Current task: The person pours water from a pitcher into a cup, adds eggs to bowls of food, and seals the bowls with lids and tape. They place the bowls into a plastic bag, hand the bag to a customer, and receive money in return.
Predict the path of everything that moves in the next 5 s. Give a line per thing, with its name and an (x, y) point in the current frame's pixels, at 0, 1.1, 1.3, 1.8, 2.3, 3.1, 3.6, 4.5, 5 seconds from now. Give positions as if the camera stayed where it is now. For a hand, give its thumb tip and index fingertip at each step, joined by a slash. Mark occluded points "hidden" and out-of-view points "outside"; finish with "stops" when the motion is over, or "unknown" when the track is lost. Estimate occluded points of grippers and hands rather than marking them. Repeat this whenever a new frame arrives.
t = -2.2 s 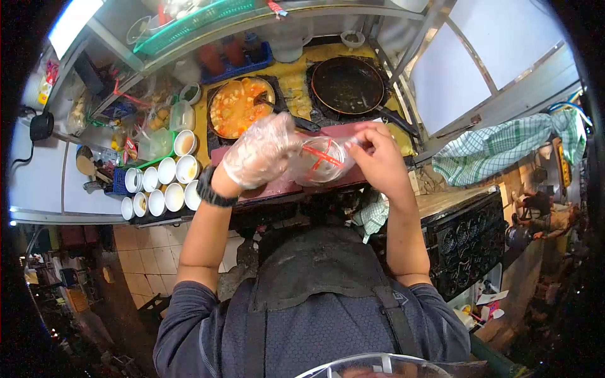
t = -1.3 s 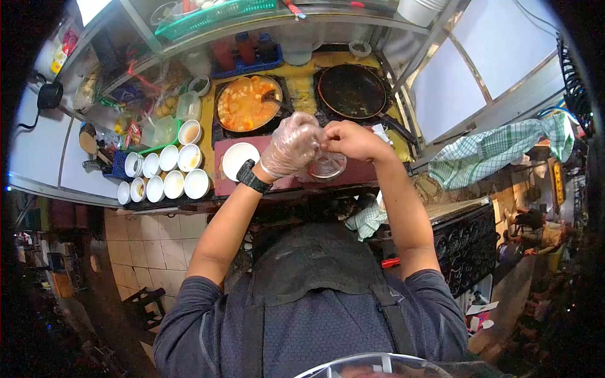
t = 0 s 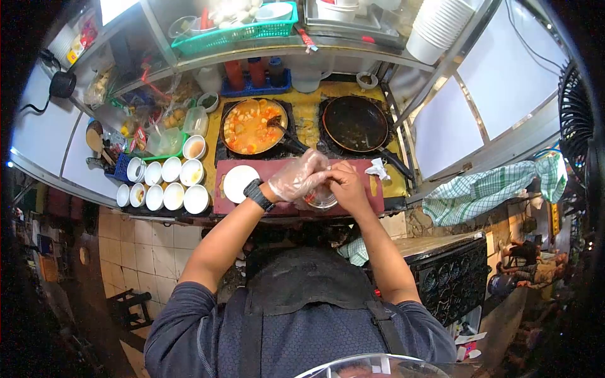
lidded paper bowl with red tape: (321, 194) (321, 194) (321, 194) (321, 194) (321, 194) (321, 194) (321, 194) (301, 180) (299, 187)
clear plastic wrapping bag: (320, 191) (323, 187) (325, 187) (324, 187) (317, 191) (317, 191) (317, 191) (298, 182) (298, 186)
translucent plastic carrier bag: hidden outside outside outside outside (318, 131) (275, 160) (316, 214) (311, 199)
left hand: (323, 179)/(322, 169) (317, 184)/(315, 179) (317, 185)/(315, 180) (317, 191)/(308, 180) (258, 140)/(249, 113) (285, 136)/(286, 128) (250, 173)/(246, 146) (292, 230)/(301, 203) (306, 202)/(310, 175)
right hand: (325, 182)/(322, 176) (323, 179)/(324, 178) (327, 164)/(328, 162) outside outside (334, 145)/(338, 121) (317, 188)/(305, 140) (325, 196)/(285, 161) (314, 201)/(285, 175)

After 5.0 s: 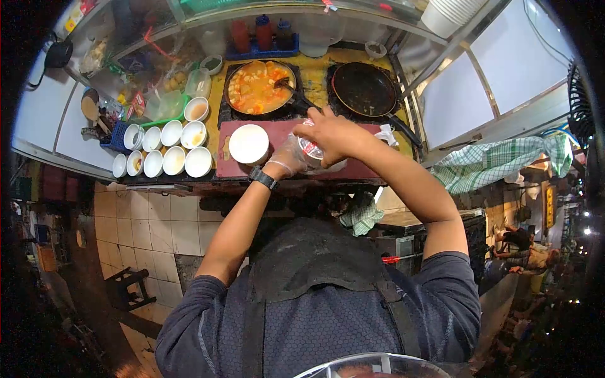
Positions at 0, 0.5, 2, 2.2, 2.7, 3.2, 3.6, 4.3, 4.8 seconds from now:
translucent plastic carrier bag: (320, 161) (306, 152) (234, 139) (234, 139) (234, 139) (323, 134) (317, 132) (316, 141) (270, 144)
wrapped chopsticks and spoon: hidden hidden hidden hidden (117, 51) (327, 89) (317, 106) (317, 106) (285, 92)
left hand: (315, 163)/(320, 136) (316, 167)/(311, 130) (201, 50)/(186, 28) (147, 45)/(144, 34) (124, 64)/(141, 50) (302, 104)/(309, 102) (298, 104)/(300, 100) (313, 117)/(319, 84) (249, 119)/(249, 107)
right hand: (327, 160)/(298, 132) (328, 165)/(301, 135) (106, 9)/(102, 4) (97, 2)/outside (122, 80)/(135, 43) (325, 87)/(329, 82) (339, 124)/(354, 94) (333, 99)/(326, 91) (319, 66)/(290, 70)

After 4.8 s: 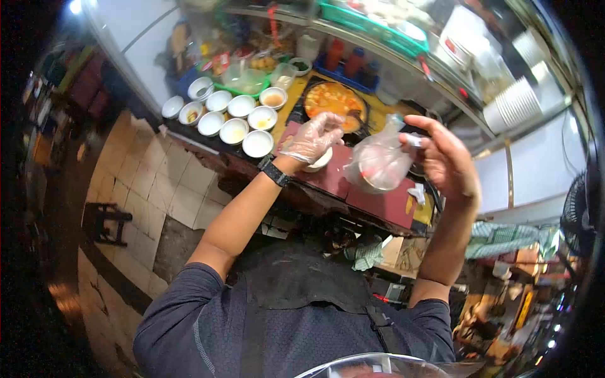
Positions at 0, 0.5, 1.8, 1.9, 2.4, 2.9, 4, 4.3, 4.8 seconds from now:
lidded paper bowl with red tape: (376, 170) (201, 184) (126, 159) (125, 153) (132, 143) (141, 93) (159, 80) (160, 73) (158, 75)
translucent plastic carrier bag: (380, 162) (104, 210) (98, 144) (96, 137) (102, 122) (107, 81) (128, 66) (126, 62) (127, 60)
wrapped chopsticks and spoon: (391, 129) (133, 153) hidden hidden (110, 130) (123, 70) (143, 56) (143, 49) (149, 35)
left hand: (341, 133)/(343, 123) (206, 183)/(213, 182) (114, 149)/(125, 146) (113, 132)/(123, 135) (123, 120)/(130, 123) (127, 86)/(139, 85) (142, 73)/(148, 69) (133, 73)/(148, 70) (141, 71)/(151, 68)
right hand: (437, 130)/(409, 119) (85, 198)/(113, 120) (77, 137)/(75, 129) (80, 128)/(78, 118) (88, 107)/(90, 90) (84, 57)/(86, 48) (118, 44)/(122, 39) (117, 40)/(121, 36) (117, 32)/(121, 28)

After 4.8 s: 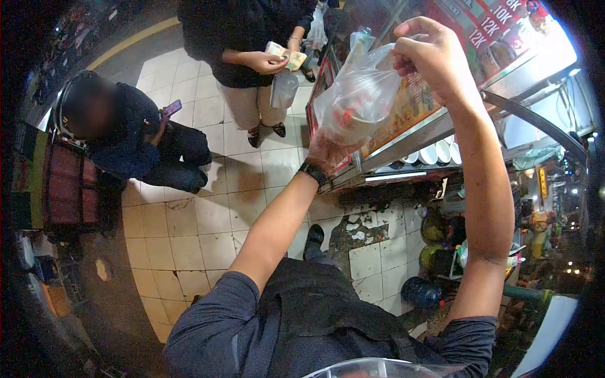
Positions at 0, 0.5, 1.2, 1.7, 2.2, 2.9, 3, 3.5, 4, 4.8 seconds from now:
lidded paper bowl with red tape: (351, 116) (349, 114) (353, 102) (353, 112) (334, 119) (326, 119) (326, 119) (329, 121) (324, 114) (303, 53)
translucent plastic carrier bag: (356, 102) (353, 104) (354, 91) (353, 99) (338, 106) (323, 115) (324, 115) (328, 112) (323, 105) (303, 46)
wrapped chopsticks and spoon: (355, 52) (352, 58) (350, 54) (351, 58) (329, 69) hidden hidden hidden hidden hidden
banknotes: (285, 56) (285, 56) (285, 56) (285, 56) (285, 56) (334, 60) (336, 61) (350, 50) (340, 36) (358, 175)
left hand: (325, 116)/(345, 107) (334, 137)/(344, 115) (337, 118)/(338, 111) (315, 125)/(336, 117) (289, 115)/(326, 103) (284, 119)/(319, 107) (284, 120)/(319, 106) (289, 120)/(324, 104) (287, 118)/(314, 103) (256, 100)/(273, 90)
right hand: (396, 42)/(397, 37) (392, 43)/(394, 42) (387, 44)/(389, 45) (388, 48)/(390, 46) (362, 33)/(357, 52) (336, 56)/(331, 63) (337, 59)/(332, 64) (359, 53)/(351, 60) (351, 34)/(341, 44) (365, 120)/(365, 112)

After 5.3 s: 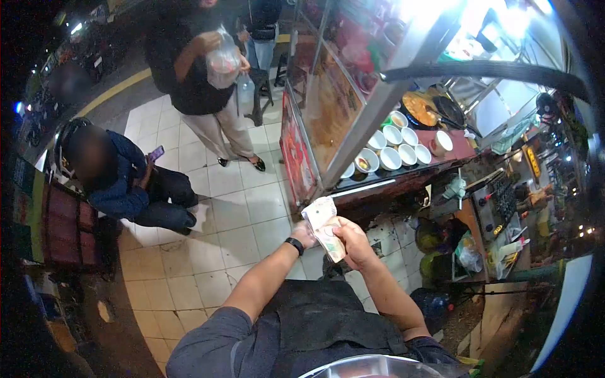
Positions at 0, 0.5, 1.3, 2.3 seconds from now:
banknotes: (325, 228) (405, 222) (326, 213) hidden
metal-edged cash drawer: (364, 189) (346, 185) (341, 220) hidden
left hand: (306, 214)/(314, 216) (349, 199)/(345, 200) (345, 242)/(348, 241) (447, 156)/(447, 139)
right hand: (333, 228)/(323, 220) (401, 220)/(396, 219) (337, 218)/(335, 217) (467, 135)/(467, 134)

